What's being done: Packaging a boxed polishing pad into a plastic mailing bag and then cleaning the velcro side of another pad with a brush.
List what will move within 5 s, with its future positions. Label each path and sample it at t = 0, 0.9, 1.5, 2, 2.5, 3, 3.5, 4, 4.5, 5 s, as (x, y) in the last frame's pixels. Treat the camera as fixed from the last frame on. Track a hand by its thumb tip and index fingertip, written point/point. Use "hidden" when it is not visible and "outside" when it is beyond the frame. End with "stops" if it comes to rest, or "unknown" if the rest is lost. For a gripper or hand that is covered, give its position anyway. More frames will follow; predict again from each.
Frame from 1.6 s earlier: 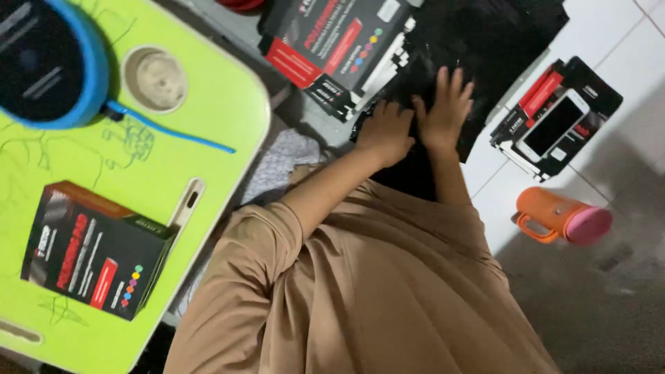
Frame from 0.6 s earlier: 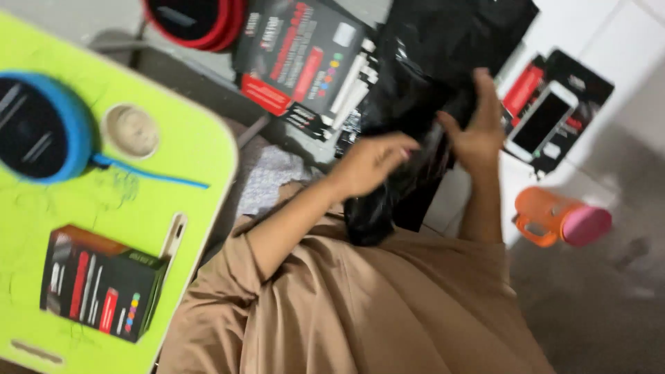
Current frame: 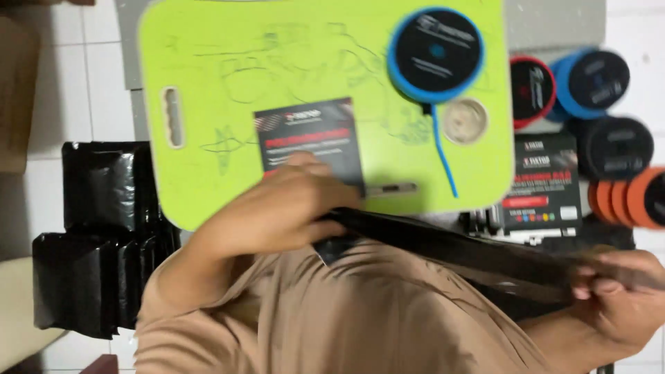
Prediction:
black plastic mailing bag: (473, 255) (286, 120) (264, 113) (269, 98) (221, 103) (245, 103) (259, 98) (325, 79) (288, 80) (288, 78)
black and red polishing pad box: (308, 140) (308, 140) (308, 140) (308, 140) (308, 140) (354, 203) (445, 229) (379, 245) (403, 198) (404, 194)
left hand: (343, 231)/(356, 216) (352, 224)/(319, 186) (235, 176)/(238, 188) (284, 197)/(263, 142) (308, 222)/(272, 168) (322, 221)/(303, 177) (290, 198)/(305, 175) (312, 186)/(313, 183) (300, 184)/(320, 172) (301, 182)/(324, 170)
right hand: (609, 287)/(603, 261) (354, 169)/(369, 158) (334, 179)/(349, 183) (345, 157)/(358, 171) (353, 135)/(367, 93) (374, 185)/(396, 177) (484, 251)/(538, 169) (428, 246)/(438, 194) (454, 204)/(476, 189) (457, 203)/(479, 191)

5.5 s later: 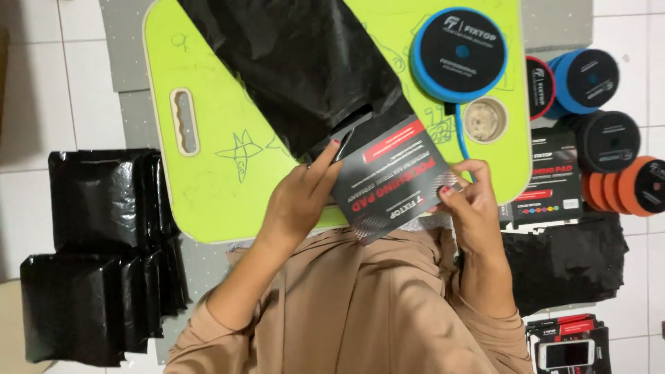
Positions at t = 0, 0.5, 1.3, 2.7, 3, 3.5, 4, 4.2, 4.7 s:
black plastic mailing bag: (299, 60) (336, 75) (362, 73) (352, 86) (348, 84) (346, 85) (344, 82) (352, 82) (339, 82)
black and red polishing pad box: (393, 177) (389, 200) (381, 197) (388, 218) (383, 229) (380, 231) (381, 210) (385, 199) (373, 201)
left hand: (321, 175)/(336, 161) (319, 186)/(349, 179) (314, 155)/(320, 144) (308, 182)/(312, 159) (317, 183)/(310, 163) (301, 177)/(305, 179) (309, 182)/(316, 180) (315, 184)/(321, 184) (325, 176)/(321, 164)
right hand: (443, 186)/(460, 167) (421, 173)/(426, 130) (419, 181)/(429, 146) (428, 189)/(428, 158) (424, 195)/(422, 164) (422, 195)/(423, 165) (422, 182)/(425, 156) (430, 175)/(435, 151) (415, 179)/(436, 134)

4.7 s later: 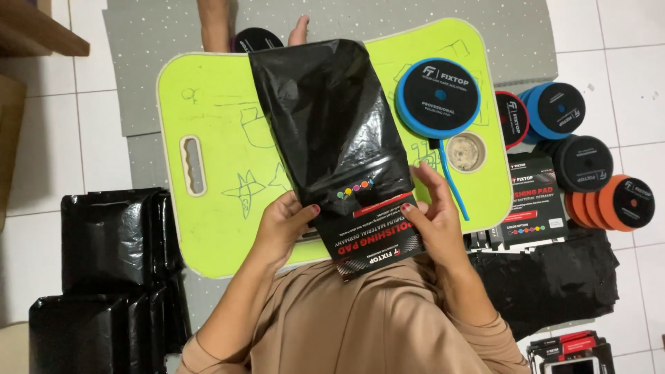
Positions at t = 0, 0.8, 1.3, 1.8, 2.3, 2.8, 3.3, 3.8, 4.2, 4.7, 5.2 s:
black plastic mailing bag: (332, 123) (328, 132) (330, 128) (330, 131) (352, 135) (336, 147) (322, 150) (325, 141) (320, 139) stops
black and red polishing pad box: (368, 229) (376, 232) (376, 242) (372, 238) (381, 242) (374, 217) hidden hidden hidden hidden hidden
left hand: (322, 207)/(319, 195) (341, 224)/(334, 206) (331, 222)/(330, 207) (325, 216)/(325, 198) (349, 228)/(338, 210) (346, 232)/(339, 214) (380, 275)/(363, 218) (385, 232)/(395, 202) (389, 252)/(383, 192) (315, 219)/(322, 217) (331, 224)/(330, 225)
right hand: (406, 207)/(423, 165) (411, 207)/(422, 173) (413, 212)/(425, 187) (398, 220)/(418, 168) (409, 209)/(429, 187) (395, 236)/(411, 187) (419, 204)/(443, 186) (382, 234)/(381, 232) (366, 224)/(363, 215) (400, 233)/(401, 218) (363, 215)/(348, 212)

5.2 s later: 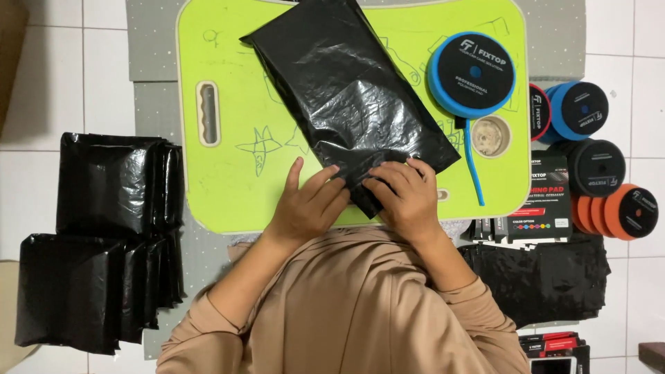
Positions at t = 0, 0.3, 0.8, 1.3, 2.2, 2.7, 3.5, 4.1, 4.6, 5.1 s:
black plastic mailing bag: (348, 102) (346, 100) (345, 96) (343, 103) (340, 109) (339, 114) (338, 135) (339, 141) stops
left hand: (349, 191)/(348, 193) (347, 188)/(348, 190) (351, 181)/(351, 189) (347, 192)/(353, 192) (357, 201)/(368, 176) (353, 199)/(362, 180) (342, 205)/(344, 210) (362, 206)/(359, 216) (360, 209)/(358, 222) (376, 209)/(380, 212)
right hand: (382, 187)/(366, 183) (372, 194)/(353, 187) (362, 195)/(353, 186) (379, 205)/(361, 183) (388, 182)/(380, 173) (381, 199)/(380, 177) (397, 204)/(385, 191) (389, 212)/(370, 202) (382, 213)/(371, 206) (390, 212)/(400, 197)

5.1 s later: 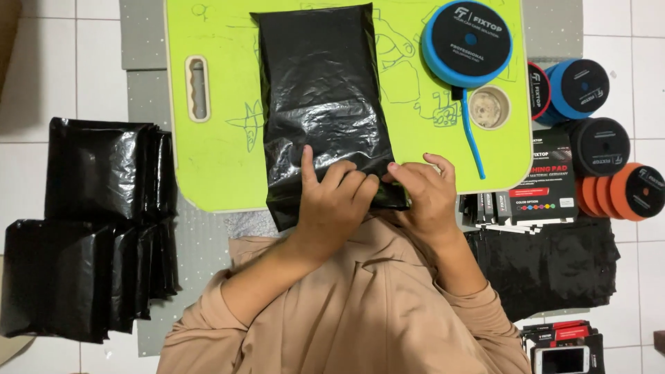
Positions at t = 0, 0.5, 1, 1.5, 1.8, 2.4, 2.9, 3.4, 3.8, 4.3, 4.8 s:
black plastic mailing bag: (325, 112) (323, 114) (322, 112) (323, 113) (332, 115) (350, 114) (349, 113) (354, 116) stops
left hand: (366, 177)/(371, 180) (365, 179)/(377, 173) (368, 177)/(383, 173) (367, 177)/(384, 170) (378, 177)/(388, 163) (314, 185)/(336, 182) (337, 186)/(345, 185) (348, 191)/(351, 193) (355, 193)/(358, 189) (354, 188)/(353, 187) (353, 190)/(354, 192)
right hand: (382, 183)/(390, 163) (385, 184)/(397, 165) (397, 184)/(416, 163) (399, 185)/(410, 170) (407, 177)/(411, 164) (436, 160)/(443, 137) (406, 168)/(410, 174) (395, 183)/(392, 181) (393, 198)/(380, 189) (379, 201)/(376, 192) (357, 195)/(362, 193)

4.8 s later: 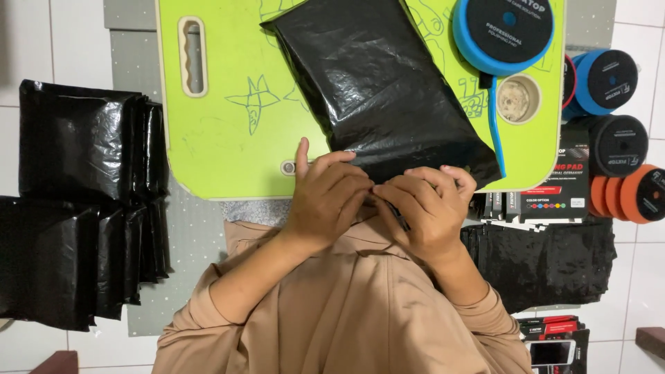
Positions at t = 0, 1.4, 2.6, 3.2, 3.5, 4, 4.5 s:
black plastic mailing bag: (379, 104) (367, 112) (362, 113) (354, 108) (358, 104) (382, 173) (385, 160)
left hand: (368, 185)/(368, 187) (340, 189)/(348, 193) (297, 210)/(309, 151) (317, 149)/(336, 138) (316, 134)/(316, 126) (309, 206)/(320, 199) (313, 187)/(313, 206)
right hand: (374, 193)/(379, 191) (426, 182)/(425, 171) (457, 143)/(449, 139) (414, 158)/(392, 139) (414, 143)/(388, 129) (426, 172)/(414, 175) (454, 198)/(446, 205)

